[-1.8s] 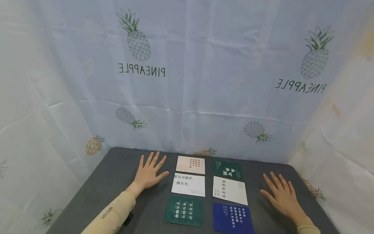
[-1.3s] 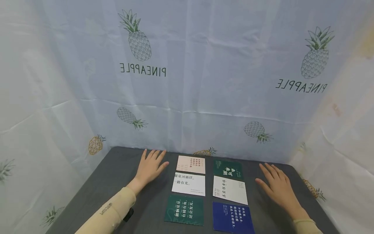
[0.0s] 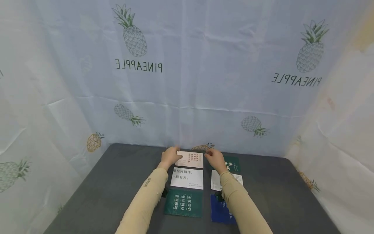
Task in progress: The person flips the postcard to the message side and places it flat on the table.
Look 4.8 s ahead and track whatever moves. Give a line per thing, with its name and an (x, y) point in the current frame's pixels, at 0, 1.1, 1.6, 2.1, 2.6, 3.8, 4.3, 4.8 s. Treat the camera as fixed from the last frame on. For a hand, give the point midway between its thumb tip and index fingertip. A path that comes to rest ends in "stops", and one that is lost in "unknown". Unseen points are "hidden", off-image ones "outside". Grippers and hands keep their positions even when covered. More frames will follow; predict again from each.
left hand: (180, 155) (177, 158) (178, 150) (177, 155) (176, 159) (176, 163) (184, 157) (208, 159)
right hand: (206, 155) (204, 162) (205, 153) (204, 159) (204, 164) (202, 166) (214, 160) (237, 163)

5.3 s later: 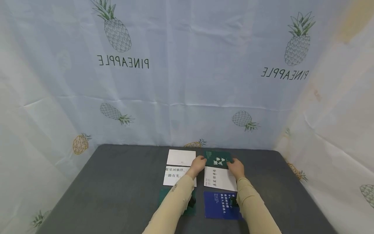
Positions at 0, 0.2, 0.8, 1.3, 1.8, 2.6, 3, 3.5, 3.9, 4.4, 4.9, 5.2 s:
dark green postcard with white calligraphy: (219, 160) (219, 160) (217, 154) (218, 150) (219, 150) (217, 154) (218, 158) stops
left hand: (205, 159) (206, 159) (204, 154) (202, 150) (203, 149) (204, 159) (206, 161) (206, 167) (208, 162) (204, 158) (201, 154) (194, 154)
right hand: (232, 163) (233, 162) (234, 156) (235, 151) (235, 150) (232, 158) (233, 163) (231, 165) (231, 166) (231, 164) (220, 154) (209, 153)

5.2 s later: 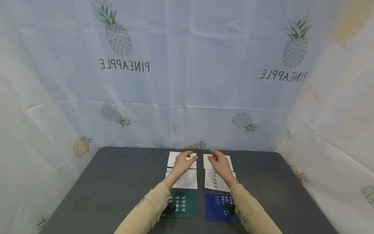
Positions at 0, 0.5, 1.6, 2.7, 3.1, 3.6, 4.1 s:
white postcard with two lines of black text: (182, 179) (182, 179) (181, 178) (182, 179) (180, 173) (179, 166) (180, 165)
left hand: (195, 156) (183, 167) (168, 183) (167, 179) (165, 173) (161, 164) (164, 167)
right hand: (209, 155) (197, 163) (194, 182) (199, 177) (197, 173) (195, 165) (195, 168)

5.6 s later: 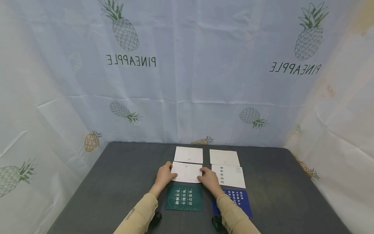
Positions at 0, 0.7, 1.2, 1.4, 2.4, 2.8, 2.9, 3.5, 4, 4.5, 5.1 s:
cream postcard with one column of dark text: (228, 176) (228, 176) (228, 176) (228, 176) (228, 176) (228, 176) (228, 176) (228, 177) (228, 177) (226, 173) (228, 168)
left hand: (174, 173) (174, 174) (174, 174) (174, 174) (186, 167) (202, 165) (208, 166) (215, 178) (213, 180) (211, 175) (213, 169)
right hand: (199, 176) (199, 176) (199, 176) (199, 177) (210, 166) (226, 167) (231, 169) (245, 178) (244, 180) (244, 177) (247, 171)

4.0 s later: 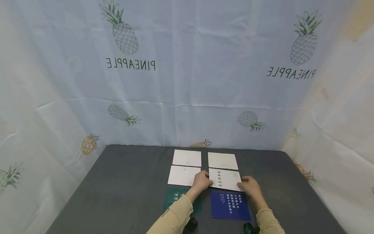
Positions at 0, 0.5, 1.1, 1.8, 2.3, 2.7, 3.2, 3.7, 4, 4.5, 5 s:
cream postcard with one column of dark text: (226, 179) (224, 176) (226, 171) (229, 171) (227, 176) (226, 178) stops
left hand: (211, 183) (209, 177) (211, 172) (213, 171) (213, 179) stops
right hand: (242, 183) (242, 180) (245, 174) (249, 173) (244, 179) (243, 183) stops

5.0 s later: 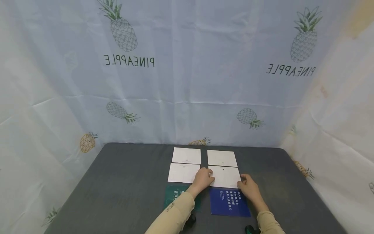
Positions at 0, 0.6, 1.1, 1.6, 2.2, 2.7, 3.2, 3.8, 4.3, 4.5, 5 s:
teal postcard with three lines of white text: (181, 196) (181, 196) (181, 196) (181, 199) (182, 198) (183, 198) (184, 191) (186, 184) (185, 186) (185, 190) (183, 196)
left hand: (213, 177) (206, 171) (184, 177) (172, 192) (168, 197) (167, 196) (168, 189) (167, 185) (167, 185) (168, 188) (168, 195)
right hand: (242, 181) (230, 174) (212, 179) (198, 195) (198, 197) (199, 200) (203, 191) (205, 185) (203, 186) (202, 191) (199, 197)

